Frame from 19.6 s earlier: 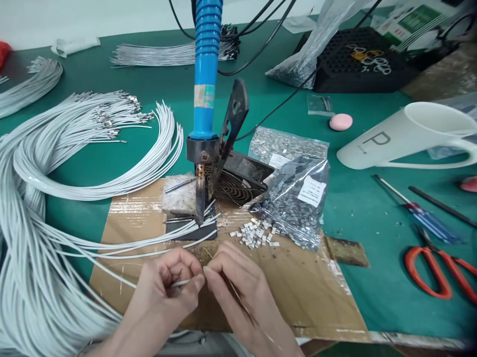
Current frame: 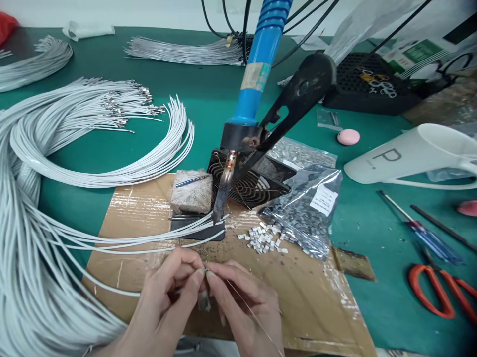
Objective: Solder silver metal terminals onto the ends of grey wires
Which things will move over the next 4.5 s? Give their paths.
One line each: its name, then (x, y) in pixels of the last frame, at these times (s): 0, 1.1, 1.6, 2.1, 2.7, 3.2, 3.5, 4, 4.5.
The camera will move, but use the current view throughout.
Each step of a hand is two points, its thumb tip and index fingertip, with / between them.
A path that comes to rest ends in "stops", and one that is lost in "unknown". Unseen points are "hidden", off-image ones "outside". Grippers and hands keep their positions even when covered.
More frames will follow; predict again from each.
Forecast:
grey wire: (123, 292) (130, 285) (127, 289) (125, 292) (123, 297) (115, 297) (116, 293) (124, 284) (126, 280)
thin solder wire: (250, 311) (236, 312) (247, 309) (243, 313) (238, 313) (293, 295) (282, 286) (260, 297) (257, 300)
left hand: (201, 267)/(201, 280) (204, 271)/(200, 283) (202, 269)/(200, 285) (211, 274)/(200, 285) (217, 297)/(200, 299) (208, 276)/(195, 282) (210, 269)/(197, 278) (217, 263)/(201, 273) (221, 264)/(203, 272)
right hand: (206, 272)/(199, 269) (212, 277)/(203, 284) (210, 274)/(201, 282) (210, 277)/(201, 281) (212, 284)/(217, 315) (246, 236)/(243, 235) (250, 236)/(246, 239) (221, 268)/(216, 265) (217, 274)/(212, 268)

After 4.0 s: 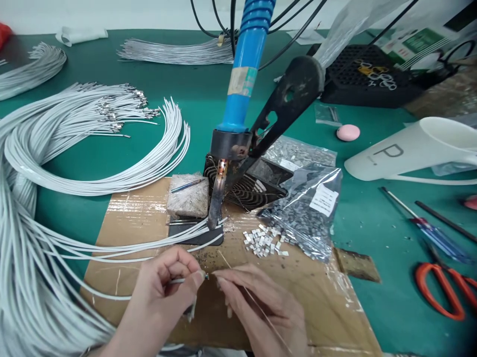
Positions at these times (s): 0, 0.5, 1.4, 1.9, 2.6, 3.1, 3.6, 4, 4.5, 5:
grey wire: (118, 297) (120, 294) (120, 294) (124, 289) (126, 289) (126, 288) (126, 281) (125, 276) (126, 274) (124, 272)
thin solder wire: (258, 306) (255, 310) (268, 302) (264, 303) (262, 303) (264, 297) (266, 290) (258, 282) (257, 279) (261, 277)
small silver metal terminal: (214, 276) (211, 277) (232, 275) (216, 278) (214, 279) (218, 267) (215, 248) (214, 237) (213, 235) (213, 233)
left hand: (214, 272)/(198, 282) (217, 272)/(200, 281) (212, 275)/(201, 280) (212, 282)/(203, 287) (213, 278)/(203, 287) (209, 269)/(203, 277) (206, 249)/(203, 259) (203, 239)/(201, 248) (205, 237)/(204, 246) (202, 235)/(201, 244)
right hand: (219, 276)/(213, 274) (215, 282)/(209, 277) (237, 276)/(234, 278) (218, 270)/(216, 273) (216, 273)/(214, 277) (249, 260)/(228, 245) (247, 256)/(245, 278) (232, 252)/(236, 272) (230, 248)/(234, 267) (231, 245)/(235, 262)

